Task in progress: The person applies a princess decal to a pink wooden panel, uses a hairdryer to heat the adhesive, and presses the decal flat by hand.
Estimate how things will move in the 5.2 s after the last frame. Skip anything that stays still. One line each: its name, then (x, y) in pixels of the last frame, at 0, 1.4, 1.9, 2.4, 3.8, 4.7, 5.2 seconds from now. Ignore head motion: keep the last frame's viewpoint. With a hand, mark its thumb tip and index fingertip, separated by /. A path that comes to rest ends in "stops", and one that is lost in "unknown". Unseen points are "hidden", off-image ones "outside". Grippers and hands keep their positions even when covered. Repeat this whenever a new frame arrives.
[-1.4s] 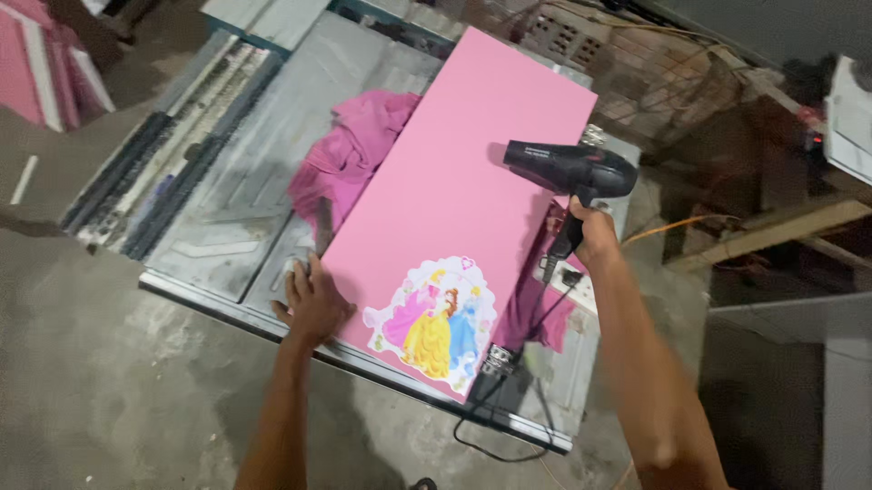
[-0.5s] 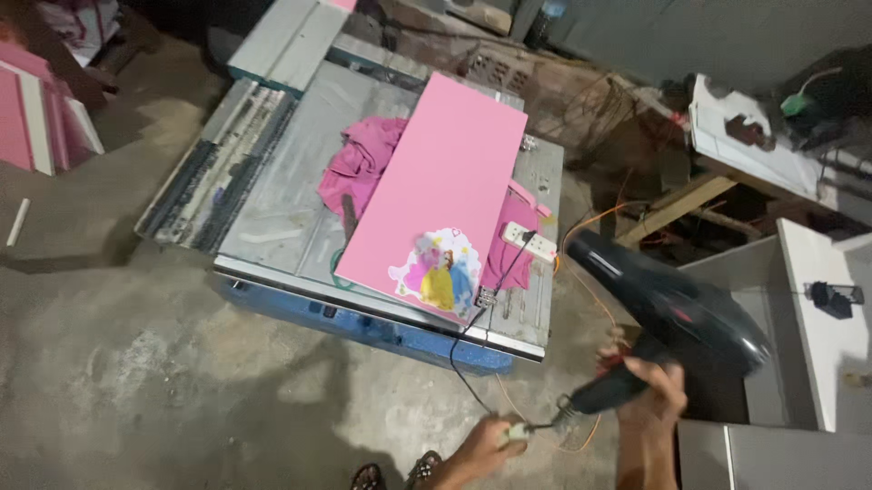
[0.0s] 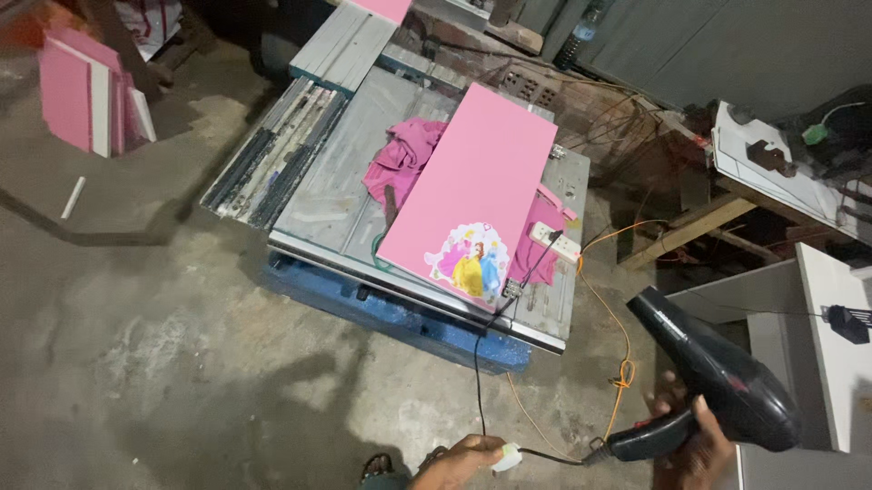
black hairdryer: (717, 381) hidden hidden (580, 410) (504, 196) (498, 196) (495, 196)
left hand: (503, 448)/(515, 452) (441, 252)/(408, 208) (442, 248)/(408, 210) (448, 248)/(407, 207) (408, 269)/(381, 225) stops

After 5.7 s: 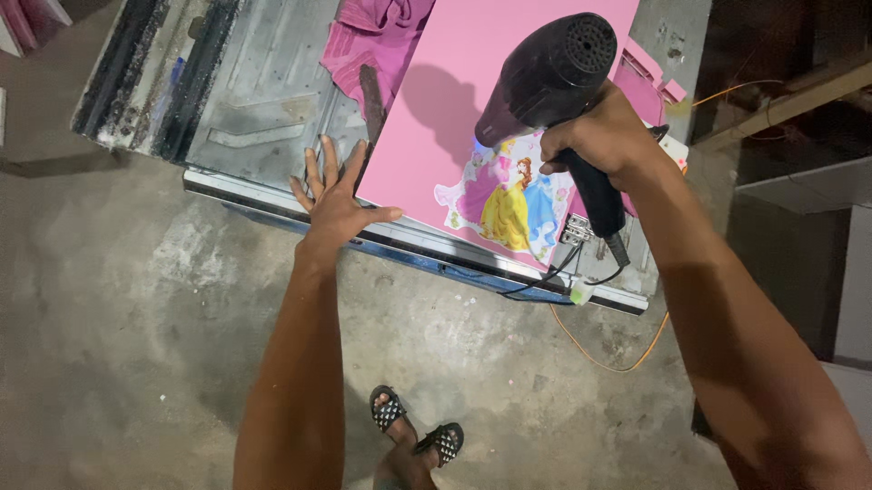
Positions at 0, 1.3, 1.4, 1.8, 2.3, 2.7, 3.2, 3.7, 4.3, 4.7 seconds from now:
black hairdryer: (550, 83) (550, 93) (549, 93) (549, 97) (544, 104) (542, 109) (540, 116) (538, 122) (528, 126) (520, 128)
right hand: (543, 158)/(556, 129) (542, 170)/(560, 145) (542, 168)/(560, 144) (544, 174)/(554, 151) (542, 181)/(550, 160) (542, 185)/(559, 165) (536, 196)/(533, 166) (535, 199)/(534, 173) (531, 206)/(529, 179) (521, 216)/(515, 180)

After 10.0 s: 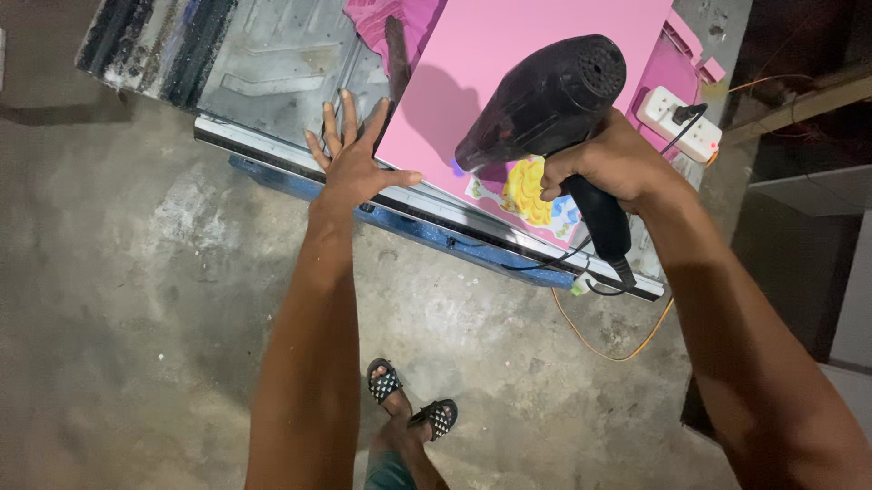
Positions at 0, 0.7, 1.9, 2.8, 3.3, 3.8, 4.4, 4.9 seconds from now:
black hairdryer: (549, 102) (554, 113) (581, 132) (592, 132) (594, 137) (594, 143) (598, 155) (603, 160)
right hand: (535, 197)/(534, 157) (550, 196)/(548, 186) (569, 214)/(579, 194) (578, 212)/(589, 194) (580, 213)/(588, 200) (581, 220)/(585, 211) (585, 232)/(585, 218) (591, 237)/(593, 223)

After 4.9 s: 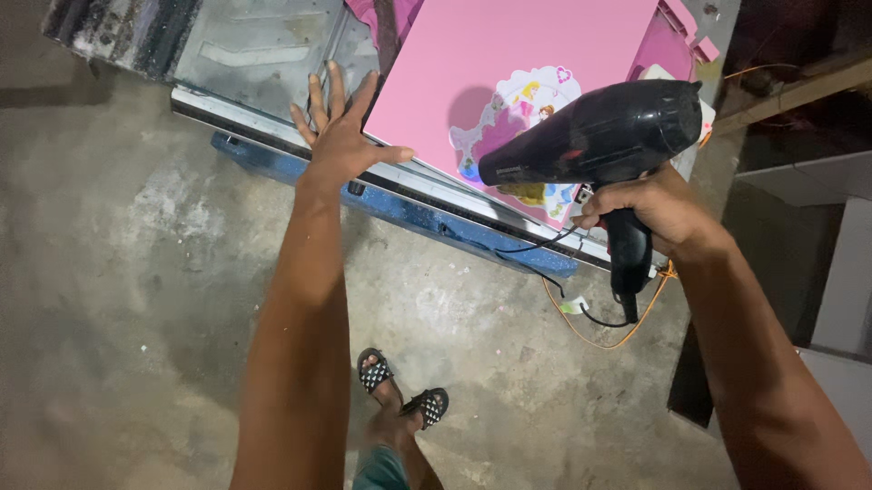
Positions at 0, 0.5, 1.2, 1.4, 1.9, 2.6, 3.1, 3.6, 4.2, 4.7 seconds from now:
black hairdryer: (601, 136) (609, 139) (612, 146) (606, 145) (604, 188) (569, 247) (557, 258) (561, 270) (569, 282) (577, 286)
left hand: (417, 159)/(373, 72) (416, 158)/(372, 72) (416, 158)/(373, 72) (416, 158)/(373, 72) (416, 153)/(392, 86) (447, 178)/(379, 70) (447, 179)/(379, 68) (449, 179)/(378, 70) (446, 179)/(381, 67) (441, 177)/(378, 64)
right hand: (588, 216)/(590, 202) (594, 220)/(594, 208) (596, 223)/(596, 213) (589, 221)/(586, 210) (567, 254)/(569, 245) (514, 279)/(524, 278) (499, 286)/(503, 290) (503, 295)/(512, 301) (506, 300)/(524, 303) (510, 295)/(531, 301)

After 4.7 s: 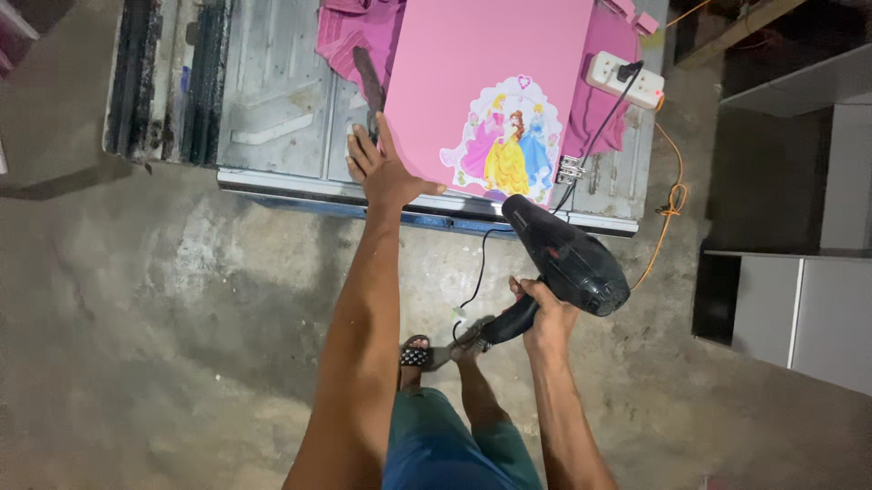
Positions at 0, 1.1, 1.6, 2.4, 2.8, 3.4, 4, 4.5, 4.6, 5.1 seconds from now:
black hairdryer: (568, 259) (581, 265) (592, 266) (602, 268) (605, 268) (613, 267) (614, 258) (623, 245) (624, 245) (632, 231)
right hand: (517, 276)/(535, 277) (532, 281)/(557, 279) (541, 285)/(566, 282) (555, 282)/(578, 281) (564, 288)/(577, 287) (573, 287)/(579, 291) (575, 276)/(584, 276) (586, 263)/(595, 260) (587, 262)/(596, 264) (589, 249)/(607, 248)

